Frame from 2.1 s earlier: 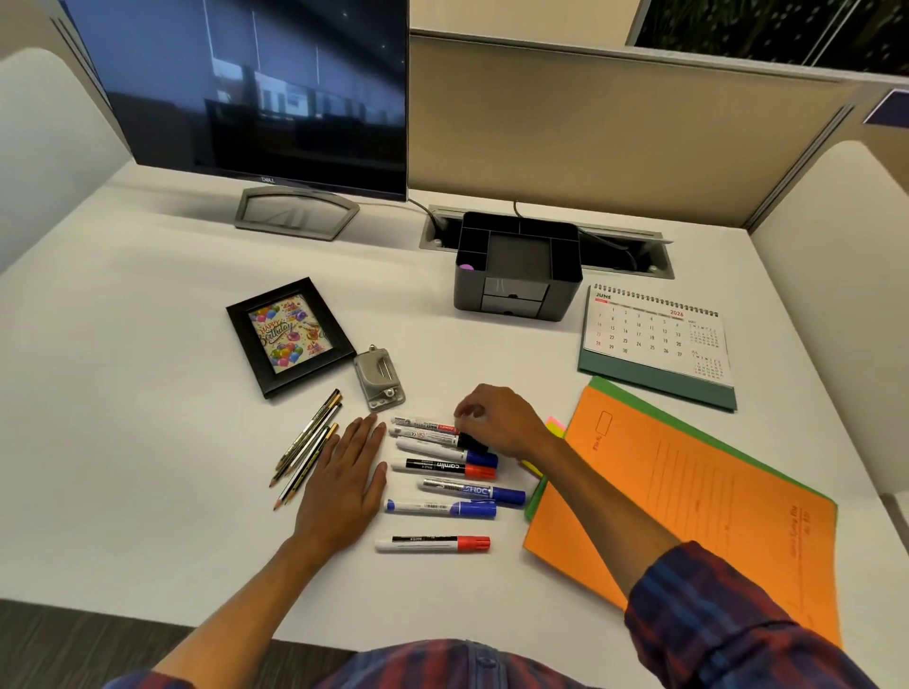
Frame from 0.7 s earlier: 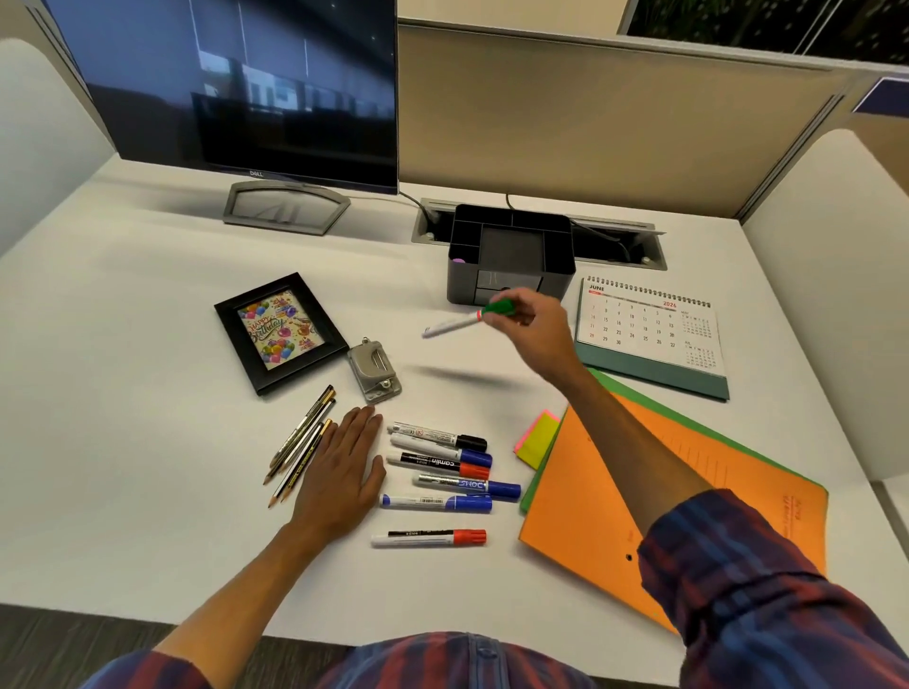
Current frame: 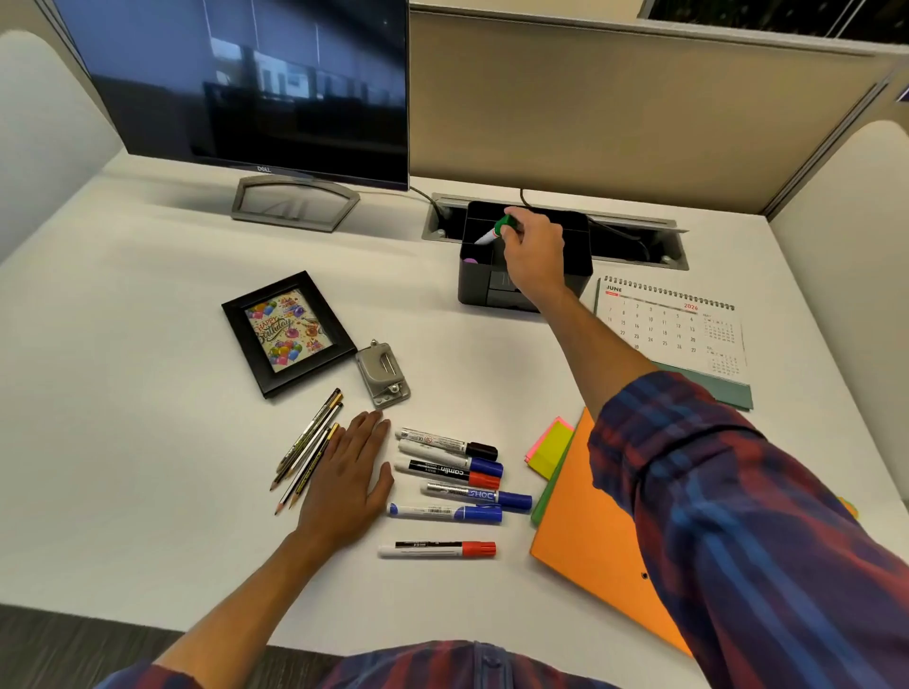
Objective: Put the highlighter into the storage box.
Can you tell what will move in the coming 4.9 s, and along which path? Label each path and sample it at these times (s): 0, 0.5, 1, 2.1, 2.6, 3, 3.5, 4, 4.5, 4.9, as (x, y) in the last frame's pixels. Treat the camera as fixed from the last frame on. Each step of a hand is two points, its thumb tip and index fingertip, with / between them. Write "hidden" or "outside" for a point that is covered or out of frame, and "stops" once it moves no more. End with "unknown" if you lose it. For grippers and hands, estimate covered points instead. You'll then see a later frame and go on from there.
black-capped white marker: (447, 443) (447, 443) (443, 444) (509, 239) (490, 223) (476, 230) stops
right hand: (510, 224)/(511, 207) (496, 298)/(491, 288) (458, 443)/(461, 437) (527, 238)/(531, 220) (493, 218)/(508, 200) (502, 231)/(500, 208) (493, 273)/(481, 229) (471, 323)/(469, 306) (463, 444)/(461, 444) (456, 465)/(464, 458)

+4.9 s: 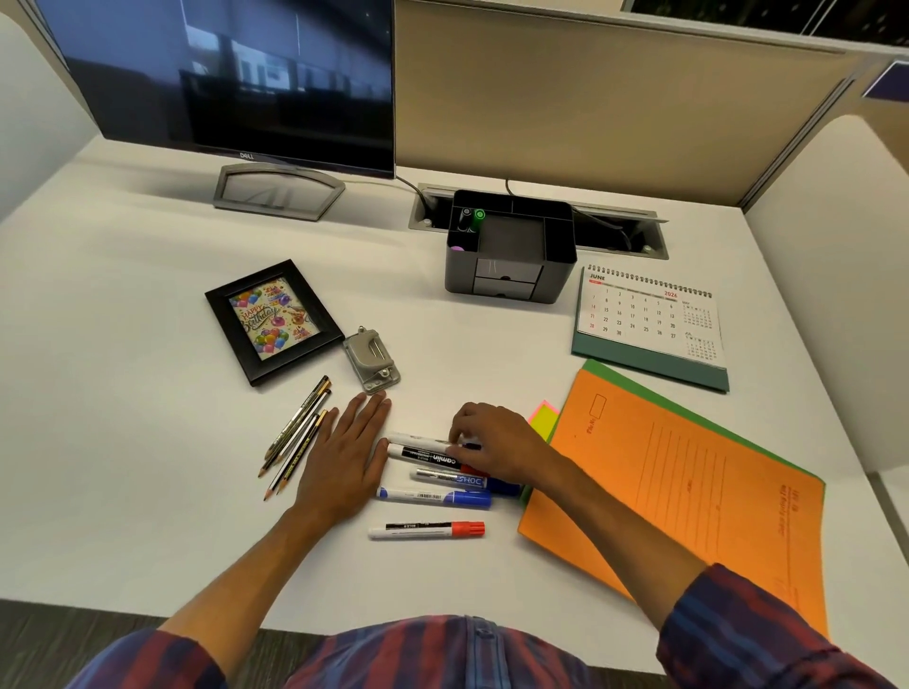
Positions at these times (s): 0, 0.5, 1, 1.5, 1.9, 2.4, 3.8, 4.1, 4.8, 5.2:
blue-capped white marker: (432, 445) (457, 360) (499, 188) (491, 192) (481, 198) stops
red-capped black Camlin marker: (433, 457) (433, 457) (433, 457) (433, 457) (433, 457) (433, 457) (444, 446) (456, 402) (495, 188) (481, 188)
right hand: (445, 448)/(453, 442) (459, 364)/(466, 355) (517, 188)/(519, 172) (489, 187)/(499, 176) (499, 205)/(499, 205) (497, 307)/(495, 308) (462, 452)/(464, 447) (466, 399)/(470, 388) (510, 182)/(519, 177) (481, 176)/(494, 160)

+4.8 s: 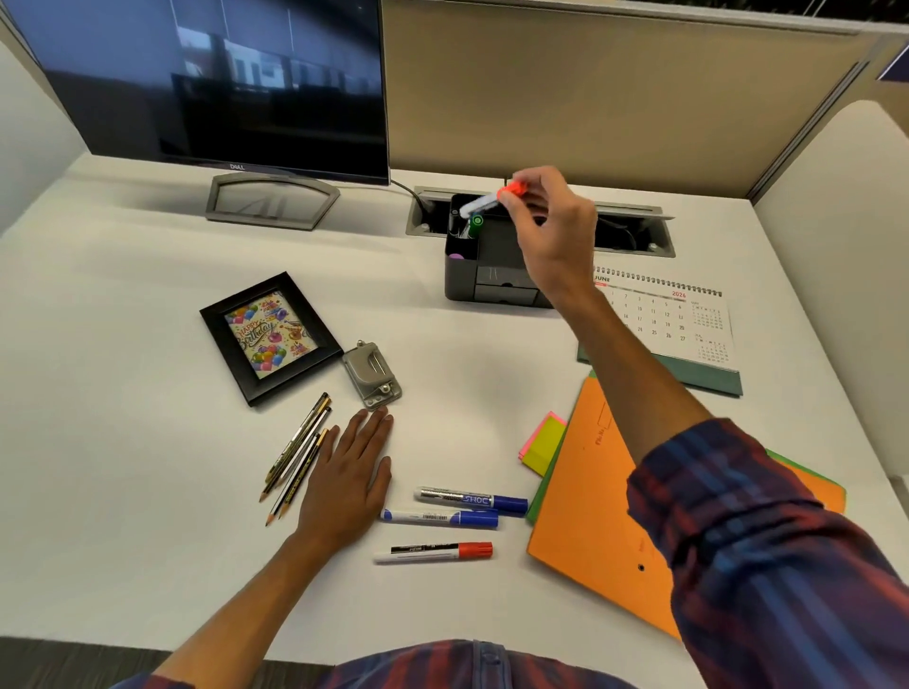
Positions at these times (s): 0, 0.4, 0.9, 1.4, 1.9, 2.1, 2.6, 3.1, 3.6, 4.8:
red-capped black Camlin marker: (493, 197) (478, 195) (467, 219) stops
dark blue DOMS marker: (472, 500) (472, 500) (472, 500) (472, 500) (472, 500) (466, 499) (468, 496) (481, 418) (505, 220) (464, 199)
right hand: (509, 190)/(517, 185) (478, 183)/(491, 165) (478, 217)/(477, 218) (480, 359)/(478, 359) (480, 460)/(477, 460) (487, 483)/(482, 481) (486, 494)/(488, 489) (491, 412)/(497, 389) (523, 214)/(523, 191) (470, 214)/(470, 194)

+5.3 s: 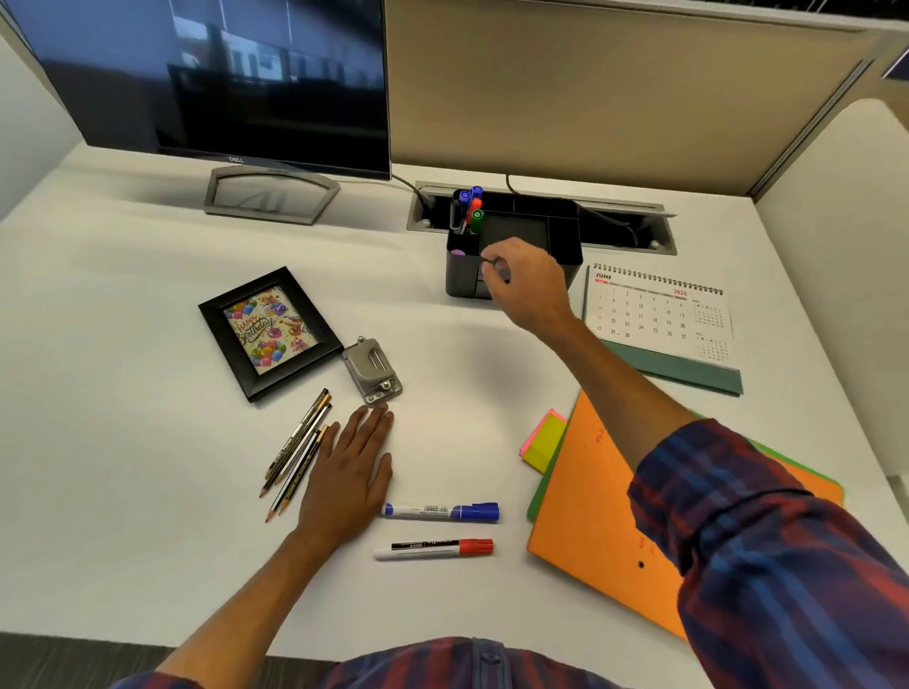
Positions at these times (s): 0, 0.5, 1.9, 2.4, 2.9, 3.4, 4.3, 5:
white marker with blue cap and end: (440, 511) (440, 511) (464, 399) (501, 208) (470, 194) (464, 208) (454, 214) (454, 214)
right hand: (487, 263)/(485, 252) (494, 385)/(487, 377) (485, 391)/(488, 375) (517, 200)/(530, 184) (473, 178)/(483, 167) (480, 187)/(477, 194) (476, 345)/(470, 328) (448, 510)/(449, 508)

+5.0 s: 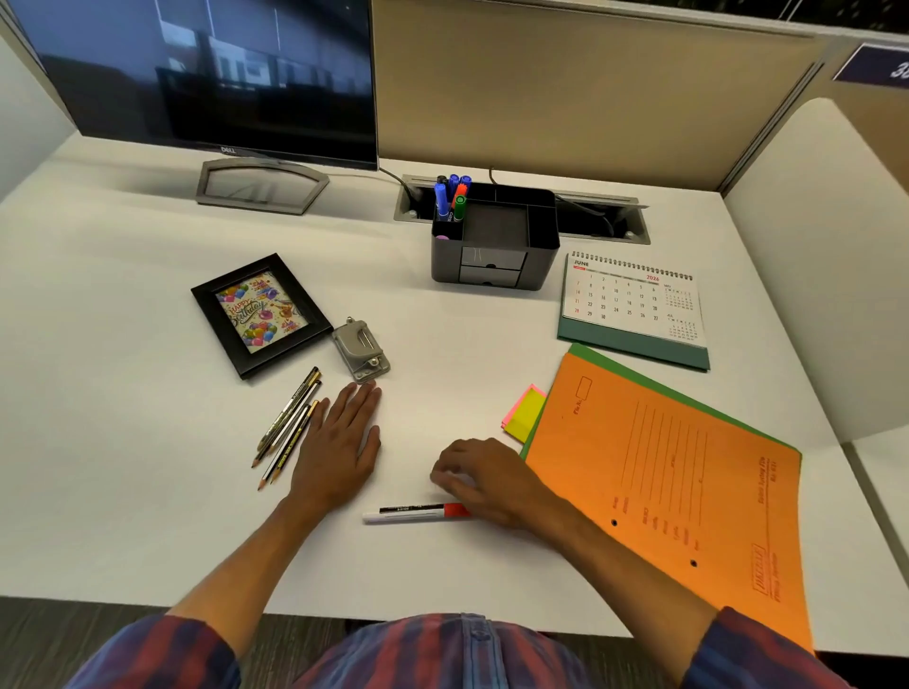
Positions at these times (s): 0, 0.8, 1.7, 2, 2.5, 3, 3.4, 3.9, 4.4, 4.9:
red-capped white marker: (420, 513) (449, 401) (466, 184) (456, 185) (451, 182) (451, 162) (476, 133) (456, 173) (451, 196) (449, 201)
right hand: (433, 473)/(434, 474) (448, 385)/(455, 390) (468, 162)/(479, 150) (453, 169)/(465, 153) (447, 164)/(461, 153) (450, 146)/(464, 136) (479, 114)/(497, 106) (453, 150)/(468, 136) (453, 186)/(456, 192) (452, 191)/(454, 186)

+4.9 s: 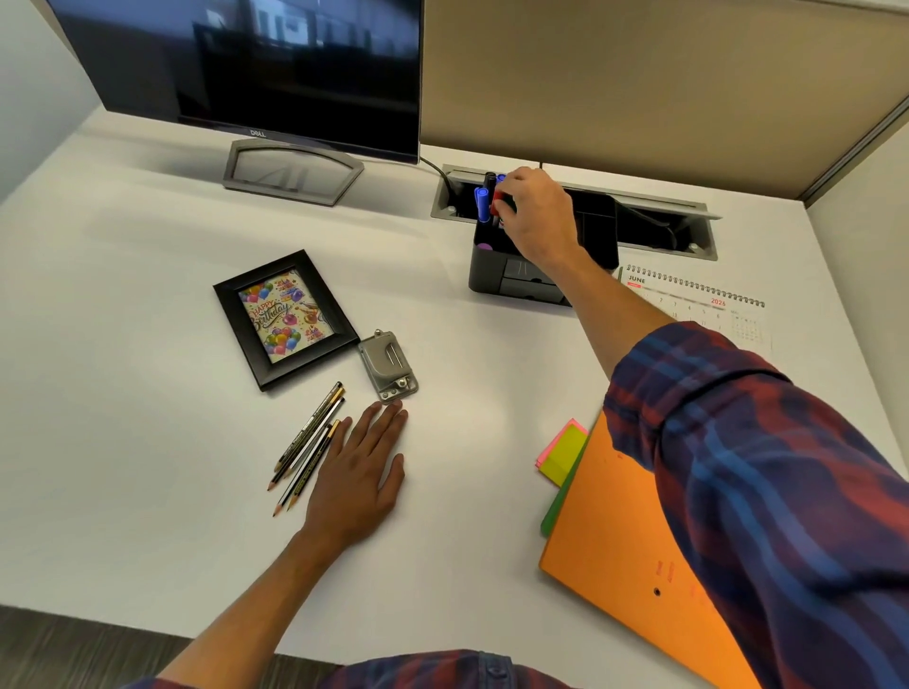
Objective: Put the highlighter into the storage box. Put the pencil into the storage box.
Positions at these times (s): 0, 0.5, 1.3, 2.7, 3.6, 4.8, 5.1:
black and silver pencil: (305, 438) (305, 438) (302, 440) (415, 302) (627, 250) (582, 244) (582, 244)
left hand: (398, 455)/(401, 414) (397, 456)/(400, 413) (393, 462)/(393, 454) (397, 457)/(400, 412) (397, 457)/(400, 414) (393, 465)/(383, 464) (391, 470)/(384, 463)
right hand: (501, 196)/(503, 189) (458, 273)/(458, 250) (323, 413)/(315, 401) (413, 313)/(416, 299) (646, 233)/(642, 225) (313, 425)/(305, 405) (305, 433)/(302, 427)

